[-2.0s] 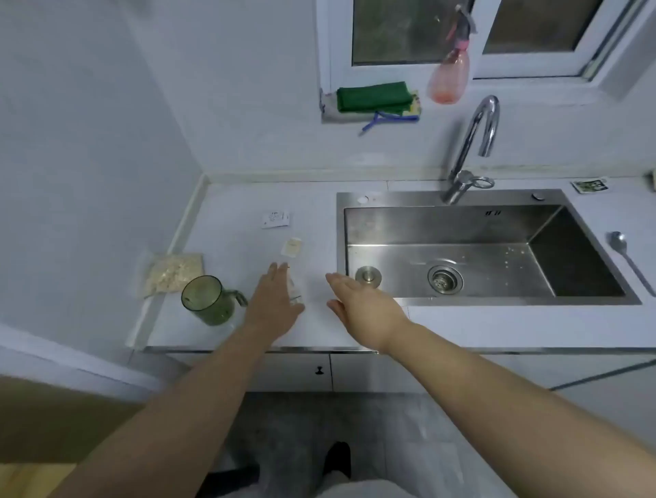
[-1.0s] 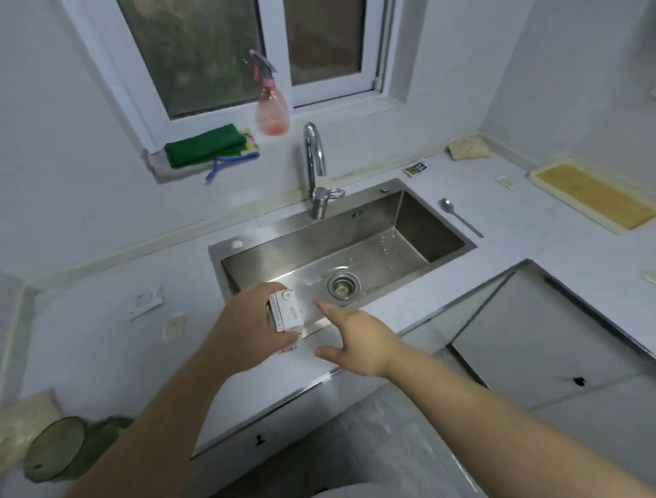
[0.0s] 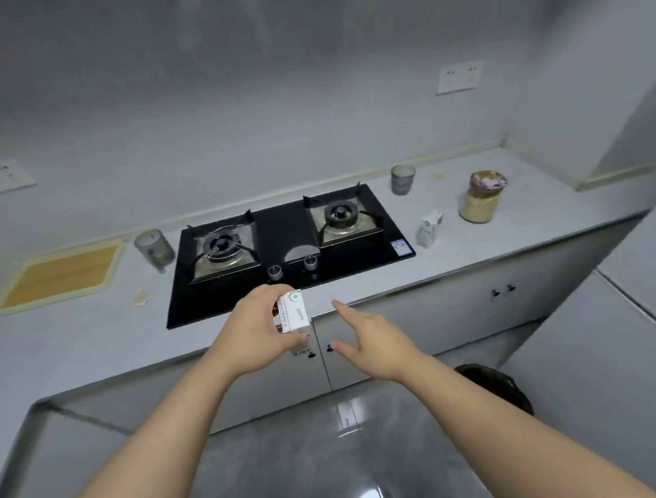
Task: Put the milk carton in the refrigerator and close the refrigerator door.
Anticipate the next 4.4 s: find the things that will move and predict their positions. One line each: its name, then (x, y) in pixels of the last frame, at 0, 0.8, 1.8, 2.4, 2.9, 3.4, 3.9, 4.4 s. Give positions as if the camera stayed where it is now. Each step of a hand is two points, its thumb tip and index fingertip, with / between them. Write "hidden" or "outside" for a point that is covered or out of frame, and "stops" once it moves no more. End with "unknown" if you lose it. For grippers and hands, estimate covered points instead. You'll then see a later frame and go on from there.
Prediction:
small white milk carton: (293, 315) (417, 202) (432, 178) (494, 178) (542, 190) (543, 170) (543, 154) (543, 159)
small white milk carton: (428, 228) (443, 199) (470, 163) (515, 166) (568, 180) (573, 161) (572, 145) (568, 155)
white refrigerator door: (636, 262) (636, 262) (636, 262) (636, 262) (636, 262) (636, 262) outside outside
left hand: (310, 339)/(304, 295) (414, 218)/(424, 196) (430, 190)/(440, 169) (501, 195)/(512, 172) (555, 212)/(568, 189) (559, 185)/(571, 156) (562, 167)/(573, 138) (557, 177)/(575, 148)
right hand: (332, 338)/(334, 293) (435, 221)/(454, 199) (457, 190)/(474, 169) (500, 195)/(516, 176) (543, 209)/(560, 191) outside outside (585, 235)/(582, 244)

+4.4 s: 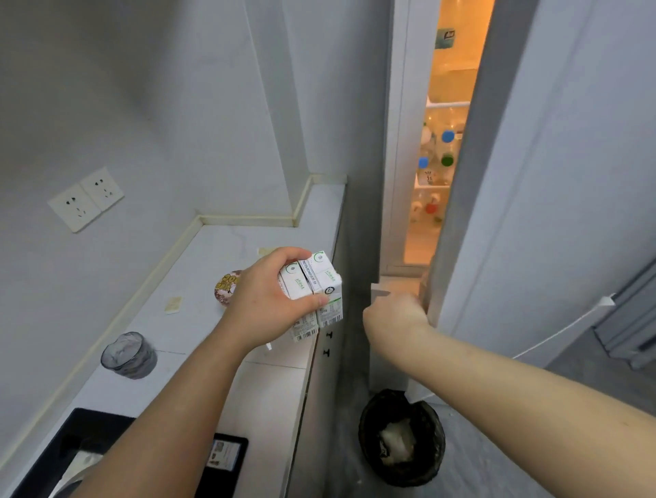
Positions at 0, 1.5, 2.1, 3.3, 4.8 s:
small white milk carton: (297, 292) (489, 53) (469, 61) (453, 55) (453, 55)
small white milk carton: (325, 284) (507, 52) (488, 41) (474, 56) (474, 56)
white refrigerator door: (554, 185) outside outside outside outside
left hand: (326, 299)/(310, 258) (501, 44)/(501, 25) (486, 35)/(477, 31) (514, 84)/(523, 66) unknown
right hand: (386, 320)/(387, 324) (464, 84)/(506, 59) (447, 74)/(478, 60) (554, 81)/(548, 76) unknown

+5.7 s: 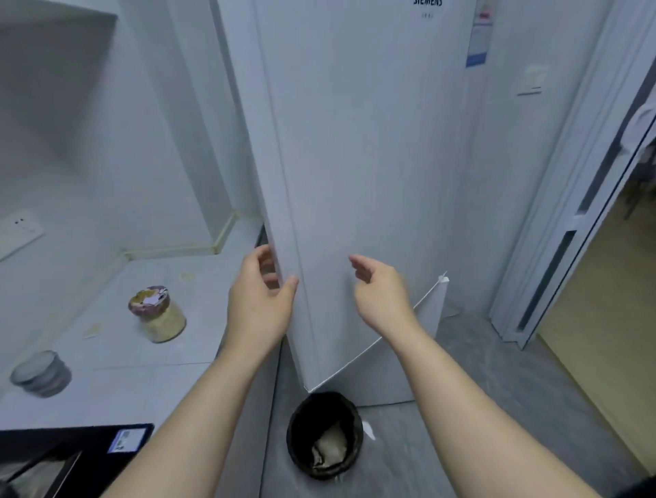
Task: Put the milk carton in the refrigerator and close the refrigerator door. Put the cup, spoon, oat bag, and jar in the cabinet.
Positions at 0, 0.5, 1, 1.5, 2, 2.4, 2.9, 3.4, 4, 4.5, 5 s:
white refrigerator door: (359, 175) (344, 151) (346, 148) (333, 155) (278, 228) (278, 228) hidden hidden hidden hidden hidden
gray textured glass tumbler: (41, 374) (41, 374) (41, 374) (41, 374) (41, 374) (41, 374) (41, 374) (39, 371) (29, 373) outside outside
left hand: (292, 275)/(274, 247) (266, 221)/(242, 196) (265, 206)/(250, 177) (242, 217)/(233, 195) (129, 357)/(135, 342) (29, 464)/(38, 448) outside outside outside outside unknown
right hand: (368, 290)/(350, 258) (312, 236)/(308, 213) (302, 222)/(301, 200) (279, 226)/(271, 203) (176, 322)/(156, 314) (92, 390)/(83, 369) (64, 387)/(58, 356) (45, 377)/(31, 368) (29, 374)/(32, 377) outside outside

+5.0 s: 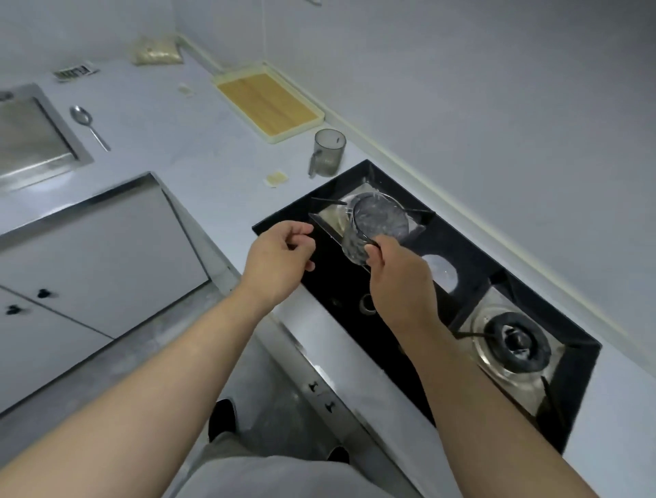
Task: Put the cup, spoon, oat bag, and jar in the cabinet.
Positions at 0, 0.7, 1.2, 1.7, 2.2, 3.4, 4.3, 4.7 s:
gray textured glass tumbler: (375, 226) (203, 142) (205, 90) (220, 94) (235, 66) (223, 64) (213, 66) (213, 66)
gray ribbed mug with handle: (328, 153) (328, 153) (332, 153) (331, 131) (275, 90) (268, 94) hidden hidden
left hand: (309, 242)/(312, 229) (204, 164)/(193, 120) (212, 111)/(196, 76) (219, 110)/(215, 82) (236, 80)/(231, 61) (233, 78)/(216, 67) outside outside
right hand: (373, 243)/(373, 250) (193, 155)/(202, 156) (307, 155)/(324, 180) (313, 138)/(307, 148) (266, 88)/(262, 104) (233, 78)/(244, 83) outside outside

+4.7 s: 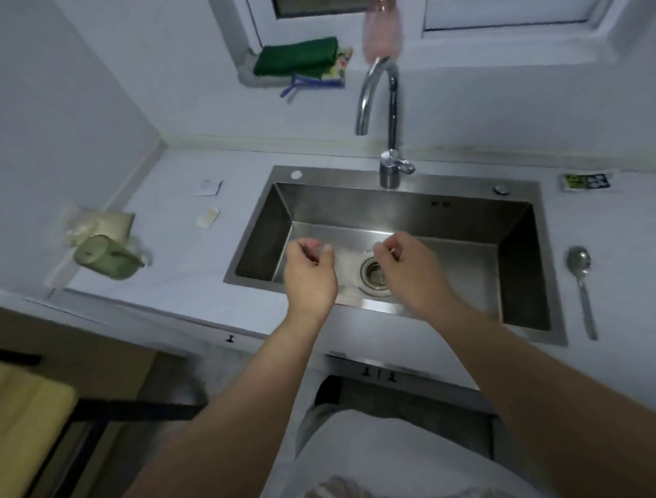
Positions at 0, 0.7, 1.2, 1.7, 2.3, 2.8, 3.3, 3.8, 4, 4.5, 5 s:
green ribbed mug with handle: (107, 257) (84, 224) (72, 207) (282, 166) (520, 200) (579, 222) (606, 213) outside outside outside outside
metal spoon: (583, 287) (583, 287) (583, 287) (583, 287) (577, 267) (571, 273) (628, 255) outside outside outside outside
right hand: (377, 242)/(379, 256) (171, 220)/(181, 231) (197, 211)/(203, 223) (371, 216)/(366, 228) (585, 275)/(579, 279) (592, 282)/(590, 283) (641, 256)/(636, 265) outside outside outside outside

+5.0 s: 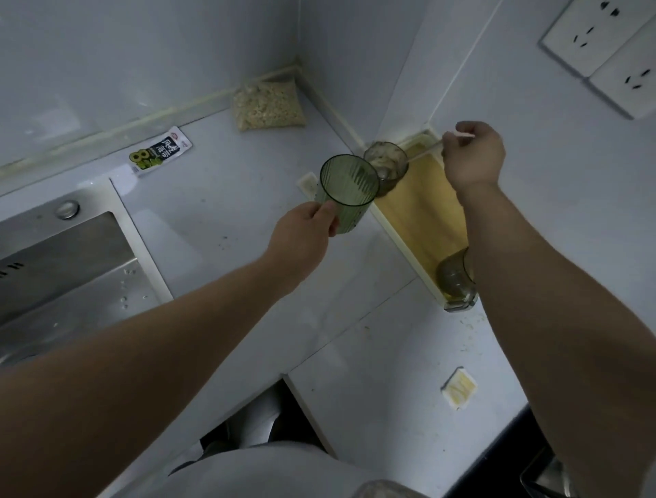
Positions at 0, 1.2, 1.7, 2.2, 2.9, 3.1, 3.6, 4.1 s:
green ribbed mug with handle: (346, 191) (431, 215) (427, 217) (427, 217) (427, 217) (427, 217) hidden hidden
left hand: (327, 203)/(332, 231) (401, 218)/(388, 223) (248, 258)/(255, 275) outside unknown
right hand: (450, 136)/(455, 131) (475, 219)/(466, 217) (353, 261)/(348, 261) (42, 410)/(43, 402) unknown

